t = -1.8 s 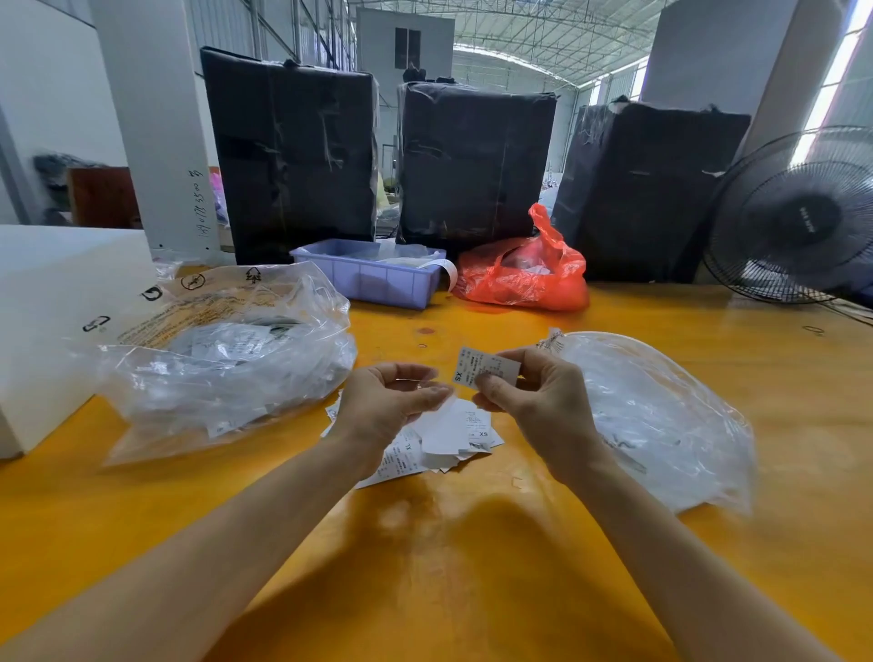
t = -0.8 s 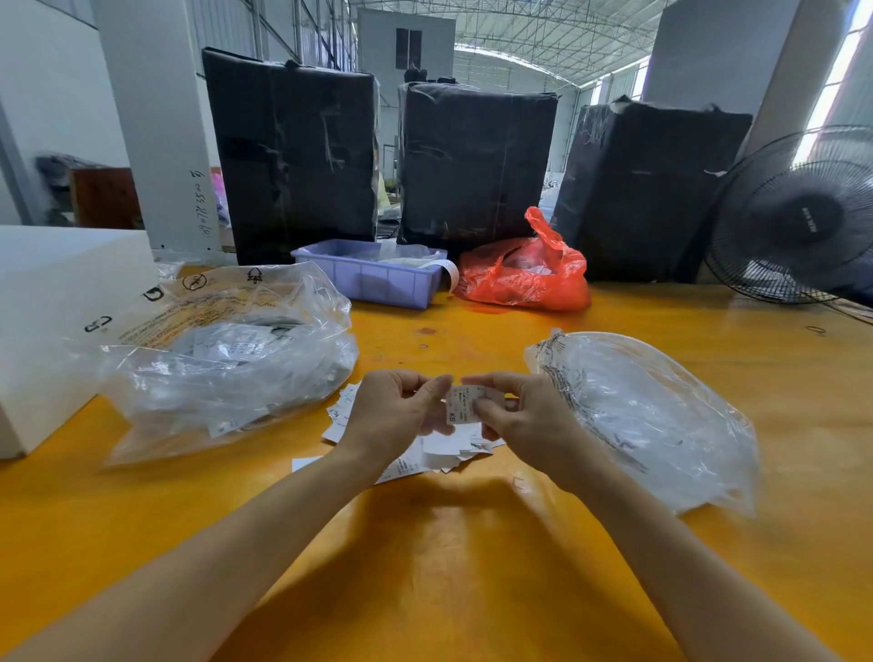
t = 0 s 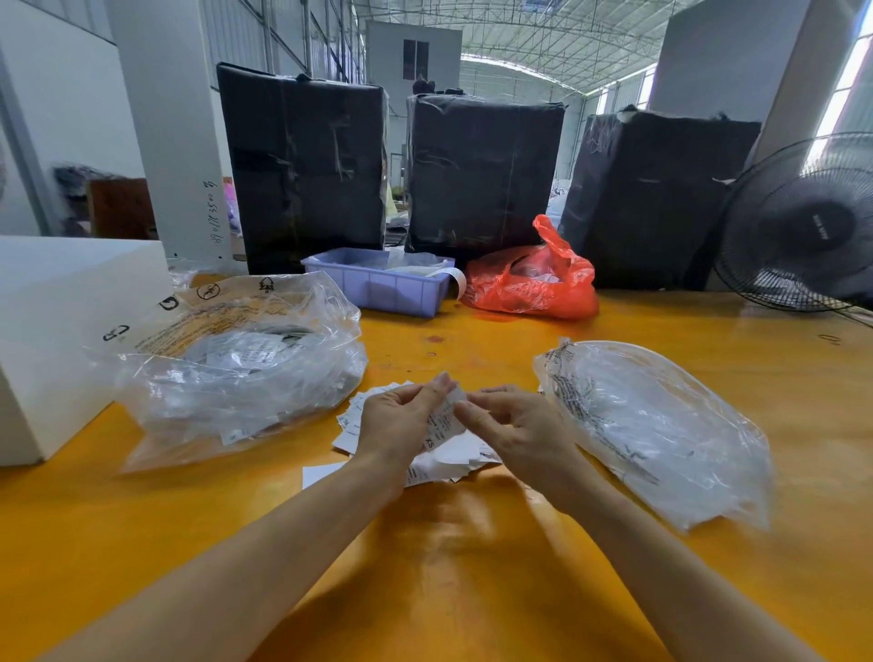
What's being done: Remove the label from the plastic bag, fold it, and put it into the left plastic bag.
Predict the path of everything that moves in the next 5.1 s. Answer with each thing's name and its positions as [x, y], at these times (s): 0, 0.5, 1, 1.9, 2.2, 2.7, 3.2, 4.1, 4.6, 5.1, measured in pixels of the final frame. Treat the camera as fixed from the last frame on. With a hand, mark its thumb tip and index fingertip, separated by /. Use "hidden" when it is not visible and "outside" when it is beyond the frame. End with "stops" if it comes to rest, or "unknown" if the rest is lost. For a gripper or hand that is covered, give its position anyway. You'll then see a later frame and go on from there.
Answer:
white printed label: [443, 418] [479, 404] hidden hidden hidden hidden hidden hidden hidden hidden
small clear plastic pouch: [442, 420] [474, 407] hidden hidden hidden hidden hidden hidden hidden hidden
small clear plastic pouch: hidden hidden hidden hidden hidden [453, 372] [443, 412] [429, 402] [422, 392] [420, 381]
left hand: [452, 373]/[456, 390] [465, 402]/[468, 415] [299, 307]/[295, 309] [337, 358]/[343, 331] [398, 409]/[412, 389] [430, 356]/[450, 382] [438, 393]/[445, 399] [424, 371]/[426, 379] [421, 381]/[415, 377] [427, 385]/[416, 380]
right hand: [454, 402]/[440, 403] [493, 391]/[497, 389] [641, 372]/[630, 362] [620, 412]/[617, 414] [650, 402]/[635, 392] [466, 358]/[471, 363] [458, 385]/[457, 374] [436, 419]/[438, 405] [469, 393]/[475, 387] [437, 451]/[439, 438]

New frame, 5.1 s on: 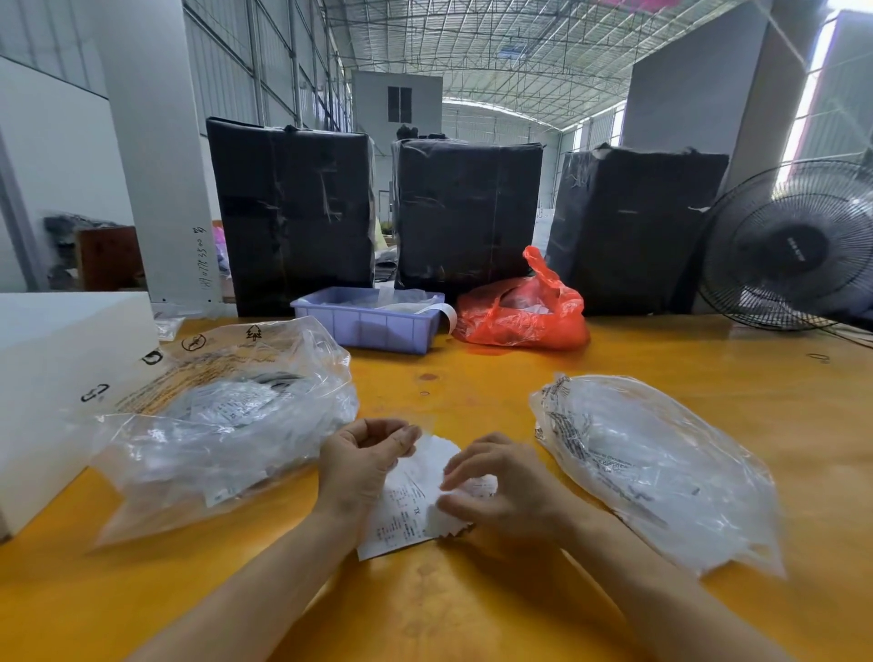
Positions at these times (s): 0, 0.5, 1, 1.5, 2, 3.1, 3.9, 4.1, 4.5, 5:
white printed label: hidden [468, 418] [472, 424] [479, 413] [476, 419] [477, 419] [485, 411] [481, 417] [478, 420] [463, 443]
small clear plastic pouch: [413, 427] [417, 436] [420, 441] stops
left hand: [421, 432]/[409, 427] [431, 433]/[422, 433] [434, 436]/[426, 436] [452, 461]/[436, 447] [453, 455]/[437, 437] [451, 458]/[437, 434] [448, 451]/[429, 432] [448, 451]/[429, 433] [450, 454]/[432, 432] [442, 451]/[424, 431]
right hand: [434, 502]/[436, 487] [487, 413]/[486, 417] [474, 433]/[470, 440] [461, 417]/[471, 408] [458, 419]/[471, 413] [459, 417]/[473, 415] [465, 412]/[473, 411] [461, 420]/[468, 417] [456, 425]/[462, 419] [448, 449]/[450, 445]

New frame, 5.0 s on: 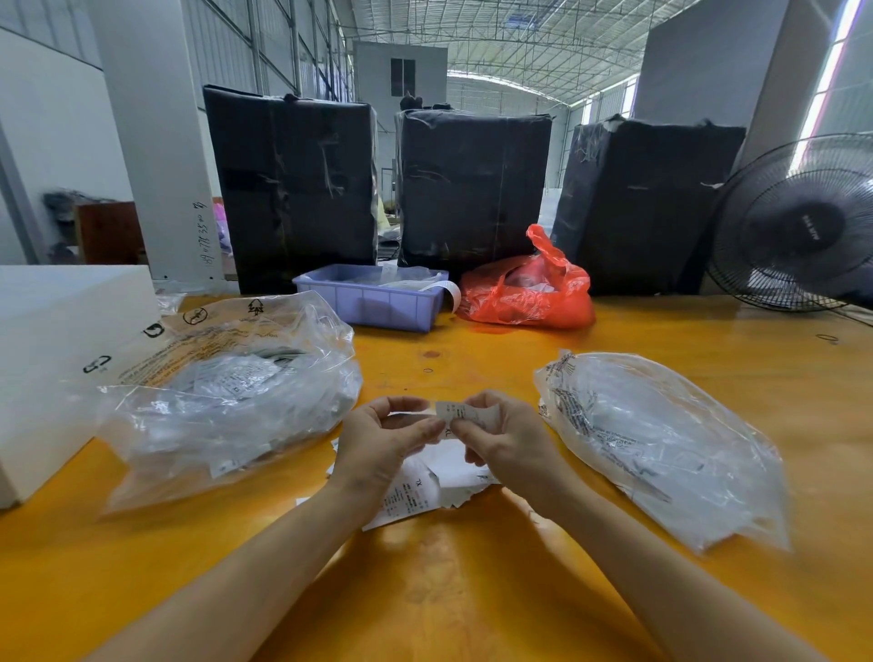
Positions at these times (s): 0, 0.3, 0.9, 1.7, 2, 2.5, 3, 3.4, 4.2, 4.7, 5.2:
white printed label: [467, 418] [457, 423] [420, 433] [462, 410] [283, 318] hidden hidden hidden hidden hidden hidden
small clear plastic pouch: [428, 416] [436, 422] [420, 433] [459, 413] [283, 318] hidden hidden hidden hidden hidden hidden
small clear plastic pouch: hidden hidden hidden hidden hidden hidden hidden [446, 412] [436, 425] [415, 417] [396, 409]
left hand: [446, 425]/[428, 405] [445, 430]/[429, 406] [431, 400]/[418, 404] [443, 423]/[445, 423] [272, 330]/[265, 335] [213, 337]/[180, 336] [287, 322]/[276, 316] [468, 372]/[475, 406] [451, 402]/[441, 405] [474, 446]/[461, 414] [427, 409]/[406, 409]
right hand: [452, 423]/[454, 420] [438, 436]/[455, 406] [428, 416]/[414, 417] [486, 390]/[484, 388] [626, 373]/[624, 379] [625, 400]/[625, 411] [626, 374]/[617, 384] [446, 404]/[453, 419] [429, 442]/[433, 444] [449, 417]/[445, 410] [441, 480]/[445, 455]

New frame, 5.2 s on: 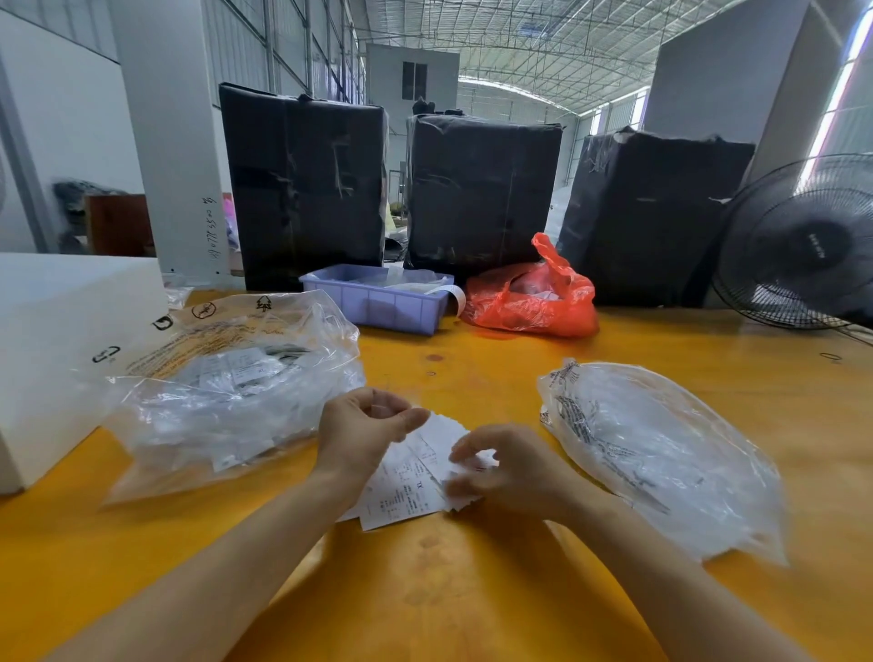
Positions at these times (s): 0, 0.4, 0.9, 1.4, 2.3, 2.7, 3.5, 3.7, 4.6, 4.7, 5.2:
white printed label: hidden [490, 410] [468, 416] [498, 387] [468, 397] [467, 412] [477, 415] [474, 419] [477, 413] [477, 414] [468, 428]
small clear plastic pouch: [400, 411] [414, 413] [430, 424] [428, 416] [444, 423] [430, 423] [433, 428] [428, 423] stops
left hand: [430, 412]/[410, 411] [415, 398]/[426, 400] [437, 413]/[440, 420] [454, 425]/[444, 427] [466, 441]/[465, 433] [457, 438]/[451, 428] [453, 446]/[447, 422] [451, 444]/[440, 415] [452, 439]/[428, 407] stops
right hand: [442, 483]/[446, 458] [501, 404]/[488, 404] [473, 428]/[473, 387] [490, 395]/[497, 378] [470, 398]/[475, 401] [470, 422]/[480, 427] [471, 434]/[473, 430] [470, 439]/[471, 433] [472, 432]/[479, 430] [472, 433]/[479, 432] [467, 444]/[471, 445]

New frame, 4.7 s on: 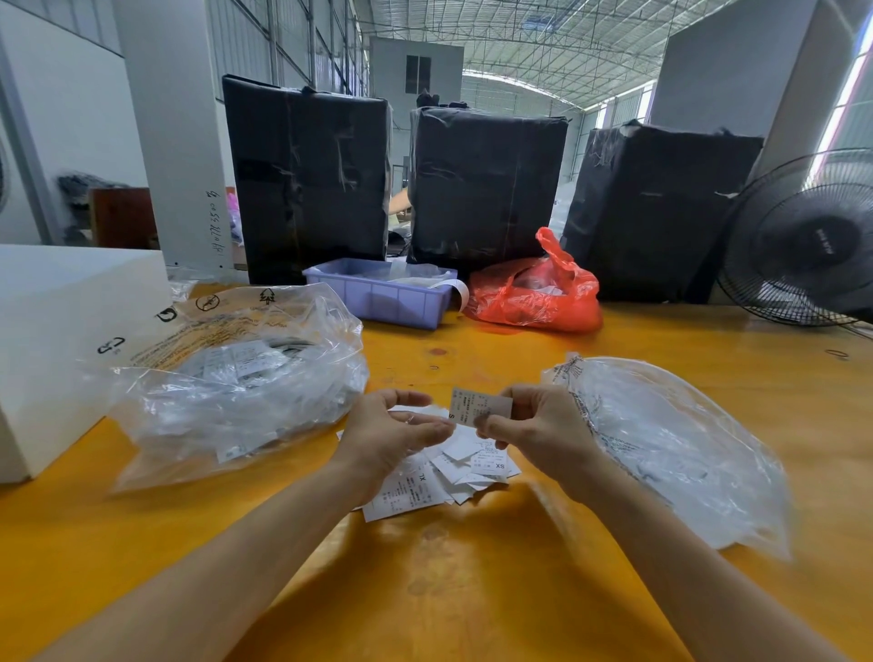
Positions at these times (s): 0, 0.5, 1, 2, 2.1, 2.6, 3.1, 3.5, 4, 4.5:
white printed label: [480, 407] [471, 421] [470, 433] [462, 428] [457, 431] [461, 430] [449, 427] [466, 424] [275, 317] hidden
small clear plastic pouch: [426, 414] [427, 414] [441, 421] [453, 427] [453, 430] [458, 430] [449, 427] [463, 424] [275, 317] hidden
left hand: [455, 433]/[431, 401] [457, 436]/[435, 403] [454, 429]/[436, 391] [469, 436]/[451, 395] [466, 430]/[450, 395] [443, 400]/[441, 410] [454, 408]/[454, 418] [465, 417]/[463, 429] [266, 322]/[266, 342] [253, 348]/[228, 316]
right hand: [475, 426]/[482, 426] [470, 437]/[474, 438] [476, 430]/[472, 447] [476, 409]/[461, 404] [466, 416]/[445, 405] [469, 411]/[462, 394] [465, 410]/[458, 392] [485, 397]/[488, 383] [596, 362]/[592, 355] [613, 424]/[607, 421]

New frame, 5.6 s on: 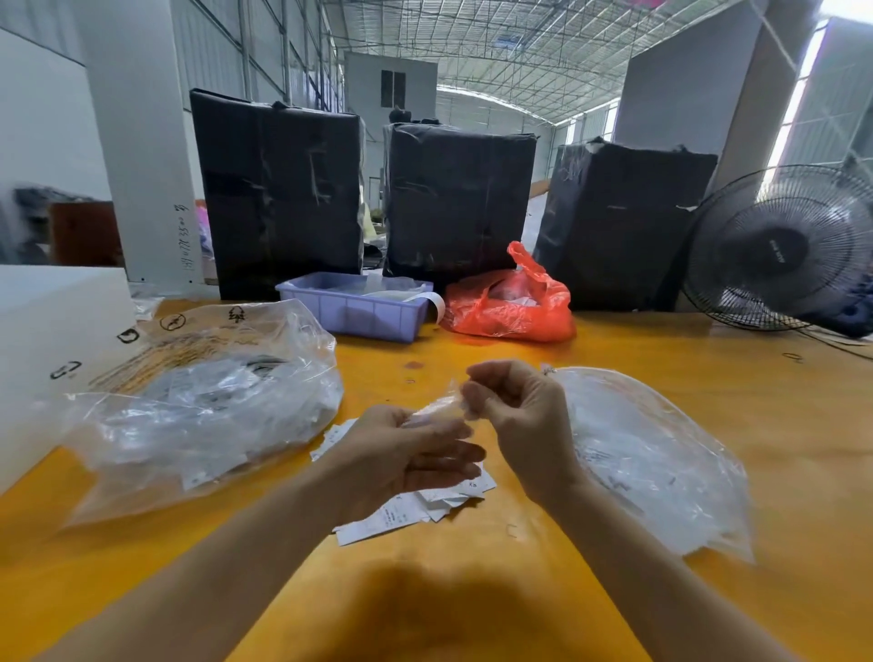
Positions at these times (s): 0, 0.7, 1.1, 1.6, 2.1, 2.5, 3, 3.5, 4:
small clear plastic pouch: [439, 408] [433, 410] [439, 421] [418, 433] [392, 429] [402, 429] [414, 432] [376, 417] [380, 416]
left hand: [467, 424]/[473, 436] [463, 421]/[473, 425] [418, 407]/[453, 441] [390, 422]/[401, 432] [376, 425]/[395, 406] [381, 427]/[399, 414] [416, 411]/[422, 412] [384, 405]/[377, 411] [391, 413]/[383, 424]
right hand: [462, 385]/[464, 374] [454, 416]/[454, 393] [455, 424]/[451, 399] [629, 428]/[618, 421] [410, 451]/[422, 440] [448, 426]/[440, 432] [415, 412]/[406, 420] [461, 430]/[451, 420] [433, 444]/[437, 439]

